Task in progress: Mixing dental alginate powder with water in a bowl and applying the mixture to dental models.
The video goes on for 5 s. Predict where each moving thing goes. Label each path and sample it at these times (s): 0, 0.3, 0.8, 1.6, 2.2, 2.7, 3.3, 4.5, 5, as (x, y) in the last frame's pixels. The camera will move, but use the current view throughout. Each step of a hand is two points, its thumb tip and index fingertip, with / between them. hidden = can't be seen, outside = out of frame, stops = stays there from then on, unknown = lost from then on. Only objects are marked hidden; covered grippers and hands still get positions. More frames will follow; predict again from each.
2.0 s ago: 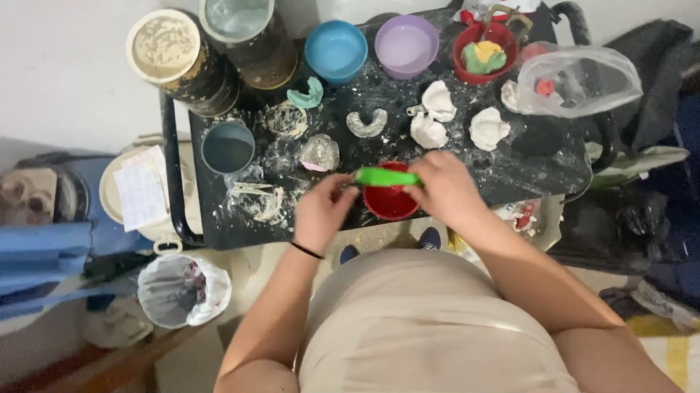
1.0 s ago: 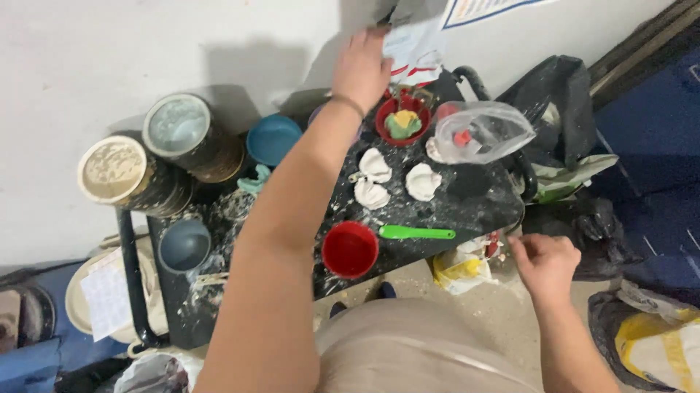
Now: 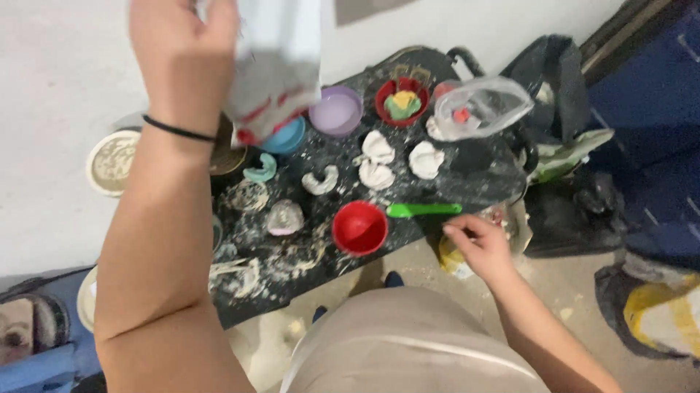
white and red alginate powder bag: (381, 91) (356, 171) (428, 199) (411, 198) (405, 194) (404, 192) stops
right hand: (448, 229)/(448, 231) (382, 265)/(376, 251) (449, 237)/(455, 224) (451, 222)/(462, 201) (448, 217)/(463, 199) (447, 216)/(463, 195) (446, 215)/(462, 195) (449, 208)/(464, 196) (445, 207)/(460, 197)

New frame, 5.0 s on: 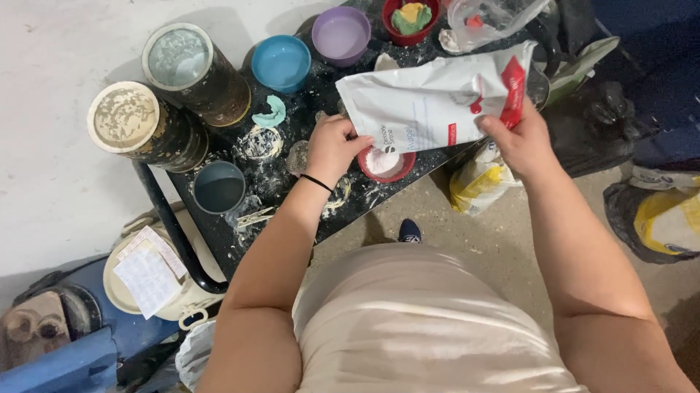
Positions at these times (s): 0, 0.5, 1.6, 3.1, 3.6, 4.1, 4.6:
white and red alginate powder bag: (435, 102) (460, 100) outside outside stops
red rubber mixing bowl: (386, 160) (386, 160) (386, 160) (311, 184) (286, 182) (335, 155) (354, 157)
bright blue water bowl: (281, 63) (281, 63) (281, 63) (281, 63) (286, 61) (351, 104) (374, 114)
left hand: (372, 140)/(354, 143) (396, 118)/(385, 113) outside (277, 199)/(286, 183) (254, 199)/(261, 183) (300, 169)/(305, 156) (320, 168)/(331, 155)
right hand: (476, 117)/(491, 104) (482, 140)/(486, 133) (593, 165)/(577, 166) (312, 89)/(313, 64) (310, 91)/(318, 76) (389, 140)/(391, 119) (413, 153)/(418, 134)

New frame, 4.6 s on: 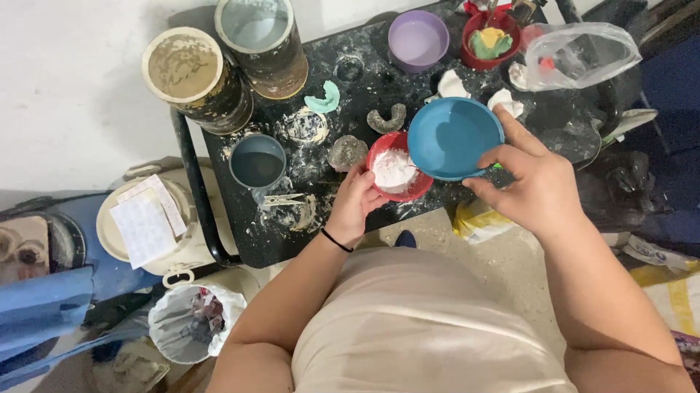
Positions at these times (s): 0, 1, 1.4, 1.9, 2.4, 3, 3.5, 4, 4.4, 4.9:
green mixing spatula: (498, 165) (498, 165) (498, 165) (498, 165) (498, 165) (511, 154) (442, 192) (415, 203) (402, 209) (408, 202)
red rubber mixing bowl: (399, 167) (397, 171) (395, 170) (366, 188) (349, 197) (392, 181) (412, 178) (401, 176) (402, 175) (406, 182)
bright blue water bowl: (455, 139) (450, 141) (447, 139) (377, 63) (360, 51) stops
left hand: (372, 172)/(378, 160) (367, 176)/(376, 162) (363, 176)/(372, 162) (330, 185)/(343, 170) (325, 200)/(327, 172) (365, 172)/(386, 154) (388, 160)/(409, 151) (371, 158)/(397, 151) (374, 157)/(399, 151) (381, 160)/(404, 157)
right hand: (472, 184)/(485, 167) (470, 185)/(482, 172) (465, 183)/(477, 168) (385, 95)/(396, 85) (377, 94)/(389, 62) (499, 172)/(502, 161) (447, 175)/(451, 182) (441, 174)/(447, 186) (435, 177)/(437, 189) (440, 168)/(443, 182)

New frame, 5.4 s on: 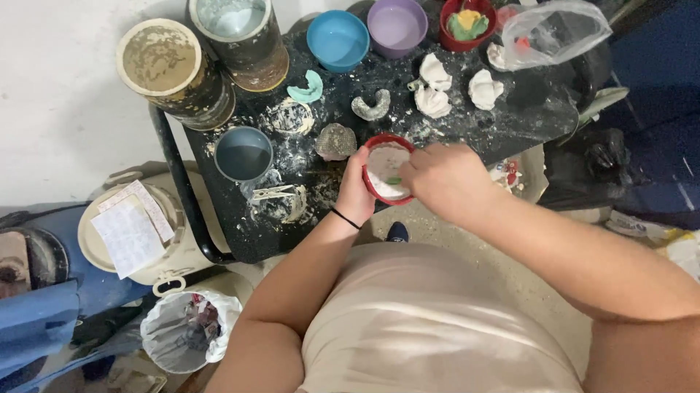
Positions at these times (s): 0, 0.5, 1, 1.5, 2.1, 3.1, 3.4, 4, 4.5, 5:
green mixing spatula: (398, 179) (405, 158) (402, 179) (393, 176) (418, 163) (418, 156) (406, 164) (415, 144) (390, 178) (379, 210)
red rubber mixing bowl: (390, 169) (396, 172) (387, 169) (393, 175) (390, 170) (390, 163) (394, 159) (405, 176) (375, 151) (368, 161)
left hand: (367, 146)/(388, 143) (374, 147)/(393, 147) (368, 144)/(384, 146) (377, 146)/(391, 149) (371, 146)/(384, 145) (378, 154)/(377, 131) (376, 141)/(384, 121) (404, 155)/(404, 140) (365, 140)/(360, 116) (362, 148)/(353, 121)
right hand: (420, 166)/(424, 176) (424, 153)/(427, 165) (420, 165)/(425, 176) (410, 162)/(418, 171) (422, 170)/(440, 169) (423, 161)/(441, 165) (421, 159)/(429, 165) (425, 143)/(426, 136) (397, 175)/(399, 181) (377, 221)/(371, 196)

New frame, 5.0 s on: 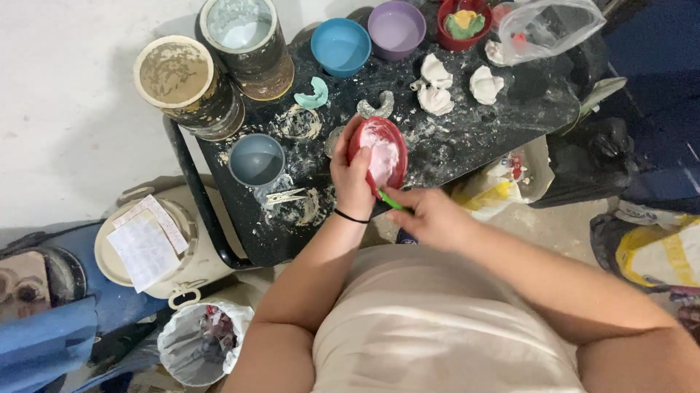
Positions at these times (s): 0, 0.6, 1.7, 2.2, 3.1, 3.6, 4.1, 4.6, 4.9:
green mixing spatula: (393, 202) (394, 161) (496, 128) (475, 131) (458, 131) (479, 112) (483, 113) (461, 157) (448, 153)
red rubber mixing bowl: (377, 156) (365, 177) (470, 137) (448, 129) (439, 134) (447, 139) (452, 139) (442, 130) (439, 137)
left hand: (371, 144)/(360, 118) (360, 164)/(356, 132) (470, 127)/(444, 117) (432, 121)/(417, 103) (437, 126)/(430, 93) (452, 132)/(446, 103) (455, 128)/(438, 110) (439, 130)/(414, 108) (430, 119)/(419, 109)
right hand: (389, 214)/(382, 191) (400, 185)/(399, 170) (503, 138)/(502, 130) (481, 144)/(474, 136) (465, 156)/(463, 140) (492, 119)/(485, 108) (496, 125)/(489, 108) (463, 161)/(463, 168) (468, 175)/(455, 154)

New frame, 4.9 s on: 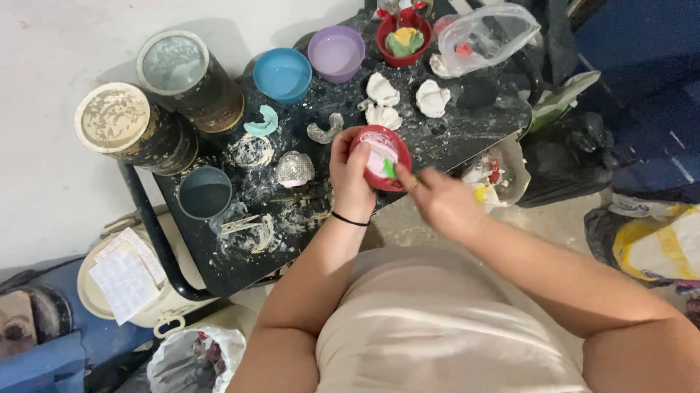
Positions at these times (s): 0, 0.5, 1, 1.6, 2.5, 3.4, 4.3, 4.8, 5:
green mixing spatula: (395, 172) (395, 173) (420, 150) (424, 126) (429, 160) (429, 129) (409, 156) (426, 131) (423, 118)
red rubber mixing bowl: (381, 158) (380, 159) (385, 155) (402, 157) (384, 157) (397, 167) (387, 164) (403, 157) (412, 154)
left hand: (367, 143)/(360, 132) (376, 152)/(371, 120) (384, 154)/(380, 118) (401, 147)/(382, 131) (356, 141)/(357, 136) (378, 131)/(393, 132) (358, 117)/(390, 139) (403, 162)/(403, 121) (398, 131)/(399, 119)
right hand: (417, 193)/(402, 173) (417, 189)/(401, 166) (428, 155)/(423, 137) (447, 120)/(432, 108) (458, 169)/(437, 155) (453, 139)/(449, 126) (436, 151)/(423, 149) (451, 130)/(442, 120) (444, 118)/(430, 105)

